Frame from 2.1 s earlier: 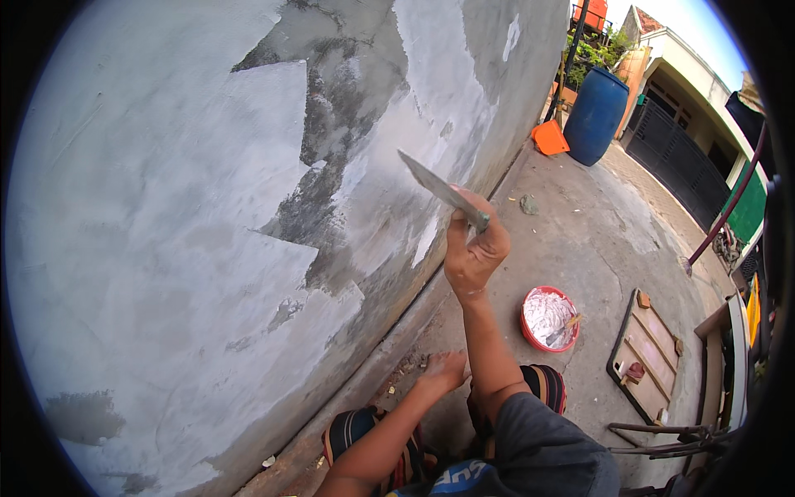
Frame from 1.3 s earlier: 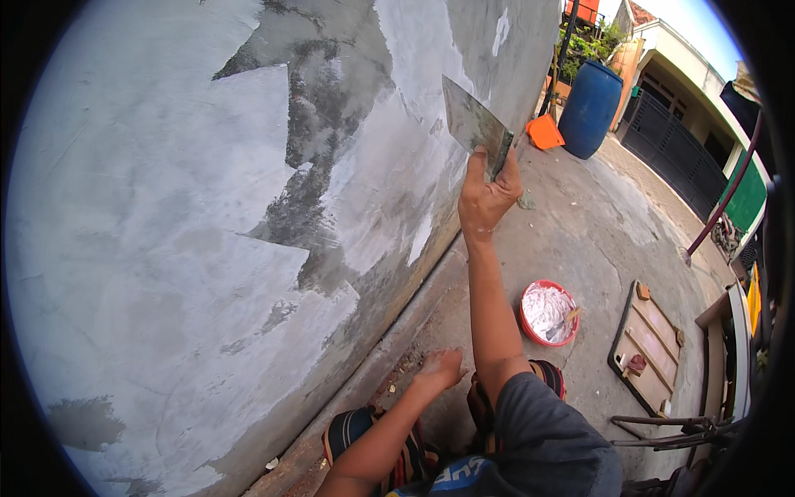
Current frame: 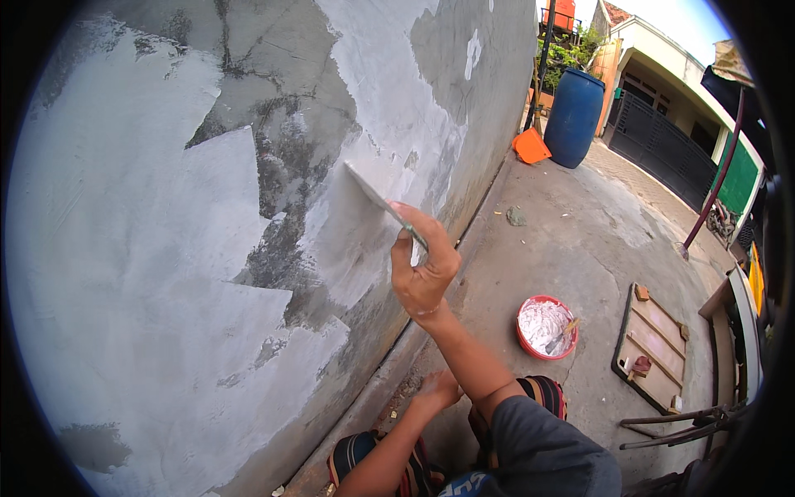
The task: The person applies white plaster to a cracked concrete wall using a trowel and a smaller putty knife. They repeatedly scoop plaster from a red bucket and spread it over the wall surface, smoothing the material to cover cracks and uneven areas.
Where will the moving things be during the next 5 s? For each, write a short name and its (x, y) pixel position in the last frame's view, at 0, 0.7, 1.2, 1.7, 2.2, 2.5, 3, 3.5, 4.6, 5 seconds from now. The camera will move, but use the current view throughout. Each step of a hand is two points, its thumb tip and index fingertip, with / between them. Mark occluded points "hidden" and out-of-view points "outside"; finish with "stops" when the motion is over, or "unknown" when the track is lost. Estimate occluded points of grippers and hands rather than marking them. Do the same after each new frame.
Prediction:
wide rectangular metal trowel blade: (385, 204) (428, 300) (501, 205) (456, 137) (475, 152) (471, 136) (486, 136) (466, 152) (483, 115) (470, 121)
left hand: (466, 389)/(459, 374) (471, 348)/(460, 353) (434, 348)/(421, 352) (429, 379)/(409, 378) (431, 358)/(414, 352) (433, 365)/(415, 358) (437, 369)/(417, 362) (427, 380)/(407, 372) (444, 378)/(422, 369) (435, 389)/(412, 382)
right hand: (402, 234)/(404, 208) (445, 291)/(424, 288) (509, 214)/(505, 210) (455, 153)/(463, 132) (482, 163)/(478, 143) (475, 149)/(471, 129) (494, 152)/(488, 133) (472, 164)/(468, 145) (493, 139)/(485, 120) (476, 145)/(473, 122)

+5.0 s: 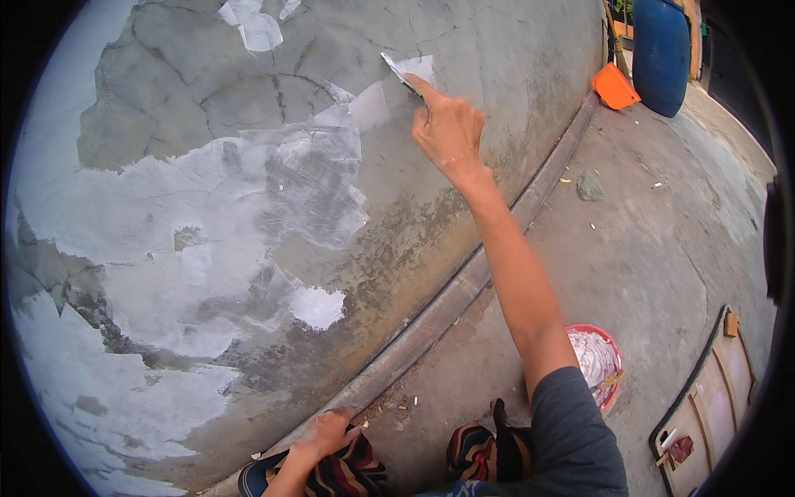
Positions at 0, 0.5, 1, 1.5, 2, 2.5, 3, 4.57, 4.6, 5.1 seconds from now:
wide rectangular metal trowel blade: (402, 77) (415, 220) (423, 294) (391, 314) (454, 272) (363, 261) (443, 330) (503, 364) (504, 364) (514, 361)
small putty knife with yellow handle: (604, 383) (604, 383) (604, 383) (604, 383) (604, 383) (604, 383) (604, 383) (568, 386) (565, 387) (566, 381)
left hand: (363, 430)/(352, 412) (382, 419)/(372, 399) (381, 395)/(371, 405) (417, 356)/(398, 335) (449, 367)/(437, 346) (421, 364)/(419, 353) (462, 369)/(447, 349) (499, 379)/(503, 366) (500, 378)/(503, 365) (512, 376)/(515, 362)
right hand: (427, 112)/(409, 77) (434, 241)/(420, 219) (435, 300)/(428, 290) (399, 328)/(394, 327) (455, 294)/(452, 293) (386, 283)/(369, 256) (456, 337)/(448, 336) (577, 399)/(579, 389) (575, 399)/(577, 389) (569, 394)/(573, 385)

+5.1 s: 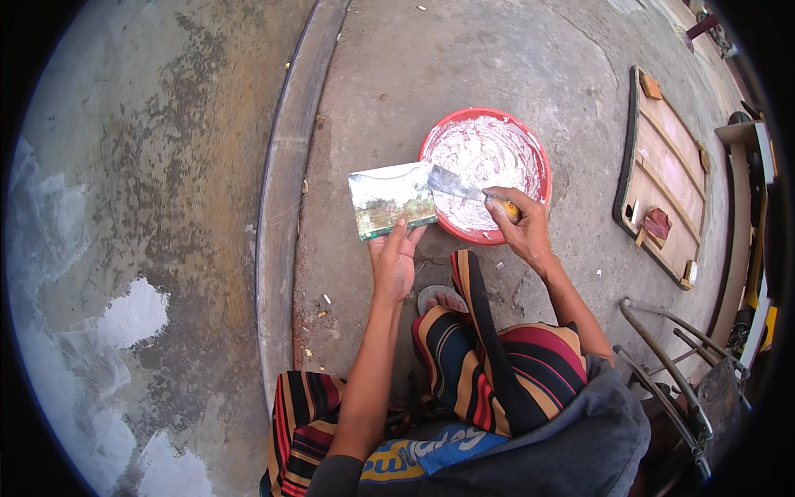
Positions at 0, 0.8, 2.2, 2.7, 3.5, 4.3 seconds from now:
wide rectangular metal trowel blade: (393, 200) (403, 202) (402, 196) (427, 195) stops
small putty knife with yellow handle: (476, 193) (473, 191) (487, 167) (456, 174) stops
left hand: (401, 220)/(395, 201) (405, 227)/(400, 203) (399, 211)/(395, 195) (426, 211)/(428, 203) stops
right hand: (490, 206)/(489, 192) (491, 203)/(488, 188) (501, 186)/(498, 172) (474, 194)/(470, 183) stops

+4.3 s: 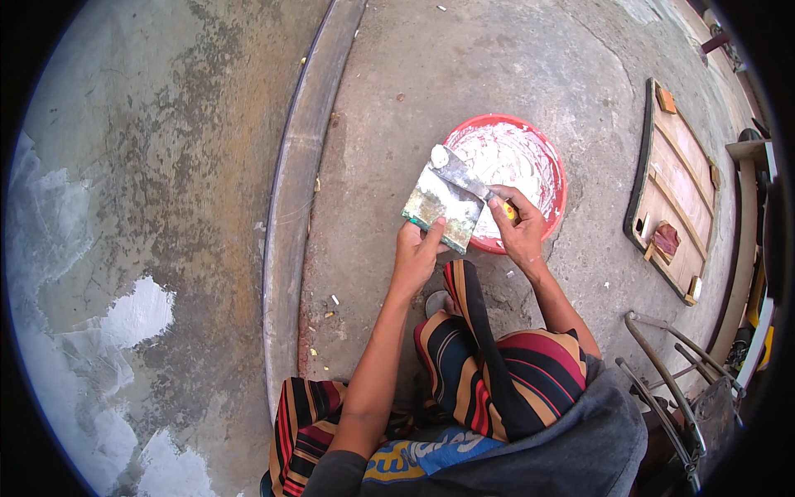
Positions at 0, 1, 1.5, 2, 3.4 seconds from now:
wide rectangular metal trowel blade: (443, 207) (428, 199) (401, 198) (407, 200) (407, 208)
small putty knife with yellow handle: (476, 185) (495, 179) (478, 184) stops
left hand: (441, 218)/(443, 207) (419, 208)/(420, 195) (403, 216)/(441, 197) (410, 220)/(446, 198) (399, 224)/(425, 205)
right hand: (491, 203)/(489, 190) (513, 191)/(503, 186) (499, 196)/(492, 194) stops

